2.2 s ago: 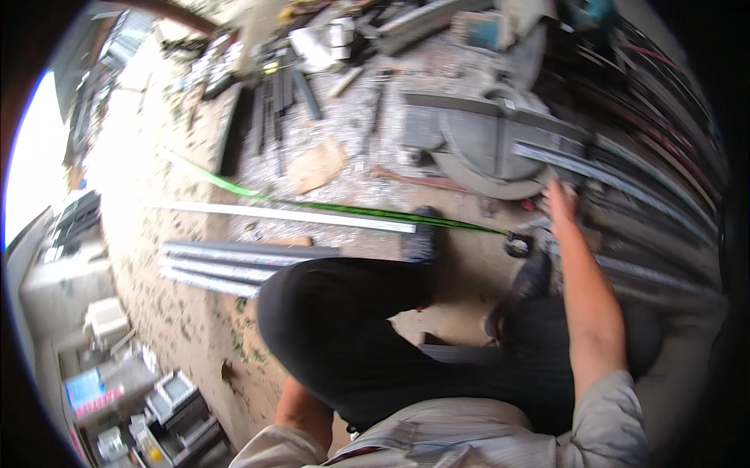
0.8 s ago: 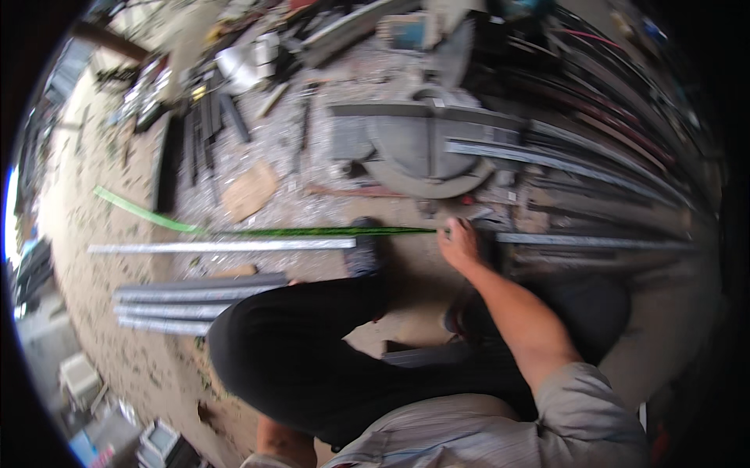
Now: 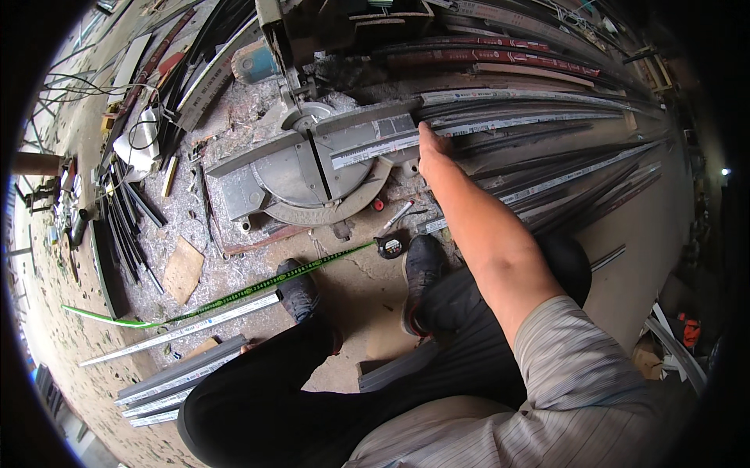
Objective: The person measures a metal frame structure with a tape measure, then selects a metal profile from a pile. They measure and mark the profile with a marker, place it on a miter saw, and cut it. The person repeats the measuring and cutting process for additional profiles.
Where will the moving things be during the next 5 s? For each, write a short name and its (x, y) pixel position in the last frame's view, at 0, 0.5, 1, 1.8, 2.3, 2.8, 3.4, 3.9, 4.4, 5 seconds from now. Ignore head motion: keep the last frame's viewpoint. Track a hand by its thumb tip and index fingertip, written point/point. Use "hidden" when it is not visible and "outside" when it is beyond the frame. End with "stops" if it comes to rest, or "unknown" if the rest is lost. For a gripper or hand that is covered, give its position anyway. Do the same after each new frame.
long grey metal profile with printed white film: (480, 124) (473, 129) (556, 139) (638, 224) (620, 232) (592, 219) (642, 283) (603, 411) hidden hidden
left hand: (212, 344)/(224, 342) (204, 342)/(216, 340) (145, 334)/(154, 329) (365, 277)/(345, 226) (344, 264)/(325, 225) (316, 254)/(289, 243) (341, 272)/(312, 266) (336, 264)/(329, 257) (400, 264)/(377, 246) (371, 200)/(327, 184)
right hand: (420, 124)/(433, 137) (412, 125)/(425, 132) (437, 113)/(437, 118) (477, 125)/(468, 134) (406, 164)/(391, 174) (396, 168)/(378, 184) (432, 168)/(430, 177) (470, 161)/(466, 179) (525, 135)/(523, 166) (335, 49)/(338, 95)

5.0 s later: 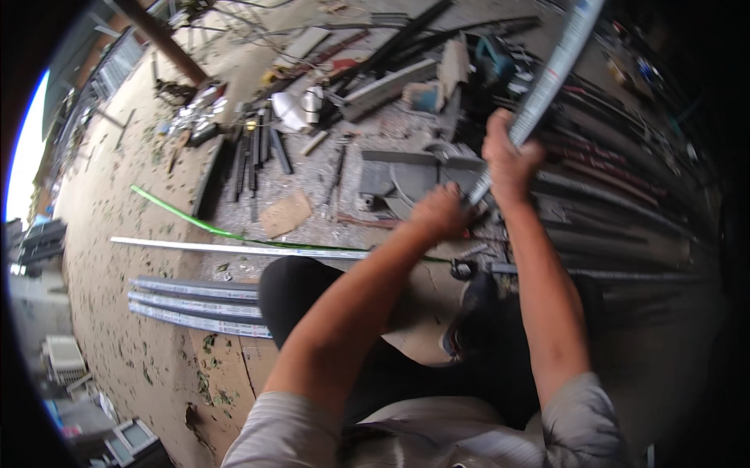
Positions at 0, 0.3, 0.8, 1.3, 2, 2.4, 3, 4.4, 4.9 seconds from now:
long grey metal profile with printed white film: (548, 82) (466, 96) (282, 91) (227, 213) (227, 241) (265, 235) (264, 242) (229, 245) (234, 235)
left hand: (477, 214)/(452, 196) (473, 145)/(455, 114) (325, 96)/(339, 109) (272, 204)/(281, 210) (257, 232)/(267, 234) (252, 231)/(257, 233) (246, 235)/(248, 242) (302, 255)/(303, 257) (281, 241)/(289, 245)
right hand: (499, 114)/(494, 133) (447, 136)/(456, 139) (410, 182)/(420, 175) (412, 250)/(425, 241) (364, 255)/(381, 244) (356, 227)/(380, 242) (341, 242)/(361, 250) (354, 248)/(370, 251) (341, 234)/(365, 234)

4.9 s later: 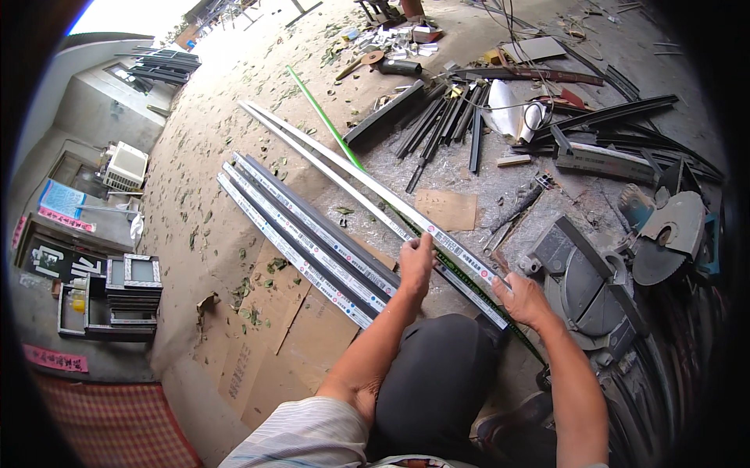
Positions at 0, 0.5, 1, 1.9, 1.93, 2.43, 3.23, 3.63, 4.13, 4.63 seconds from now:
long grey metal profile with printed white film: (381, 193) (370, 200) (456, 253) (705, 244) (717, 252) hidden (622, 464) outside (606, 461) (580, 444)
left hand: (426, 233)/(427, 238) (394, 195)/(398, 212) (392, 172)/(391, 187) (690, 378)/(691, 368) unknown
right hand: (494, 281)/(510, 292) (488, 324)/(514, 318) (510, 331)/(538, 324) (580, 328)/(585, 337) (583, 329)/(587, 338) (600, 331)/(608, 320) (556, 323)/(555, 312) (555, 327)/(553, 319) (579, 360)/(577, 351) (551, 376)/(544, 377)

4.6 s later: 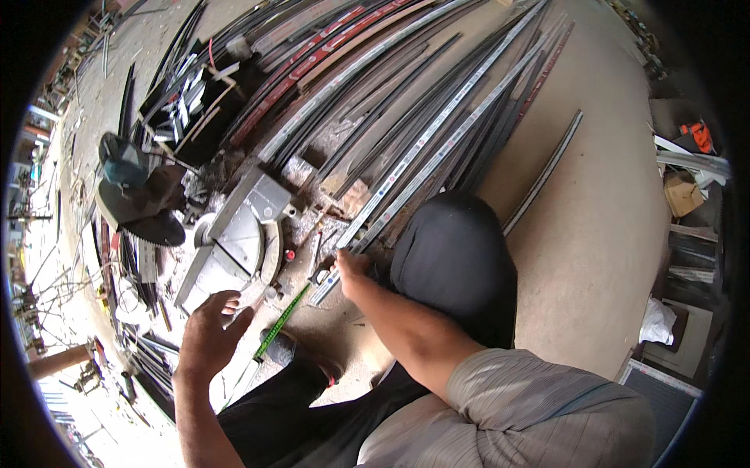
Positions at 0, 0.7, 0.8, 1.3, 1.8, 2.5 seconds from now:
long grey metal profile with printed white film: (428, 171) (435, 135) (447, 123) (423, 62) (467, 131) (457, 148)
left hand: (248, 314)/(237, 298) (192, 371)/(186, 356) (200, 365)/(194, 349) (194, 373)/(187, 355) (195, 375)/(190, 360) (186, 367)/(185, 361)
right hand: (338, 250)/(340, 257) (350, 209)/(355, 214) (359, 190)/(361, 196) (348, 88)/(354, 95) (409, 201)/(414, 193) (401, 205)/(410, 213)

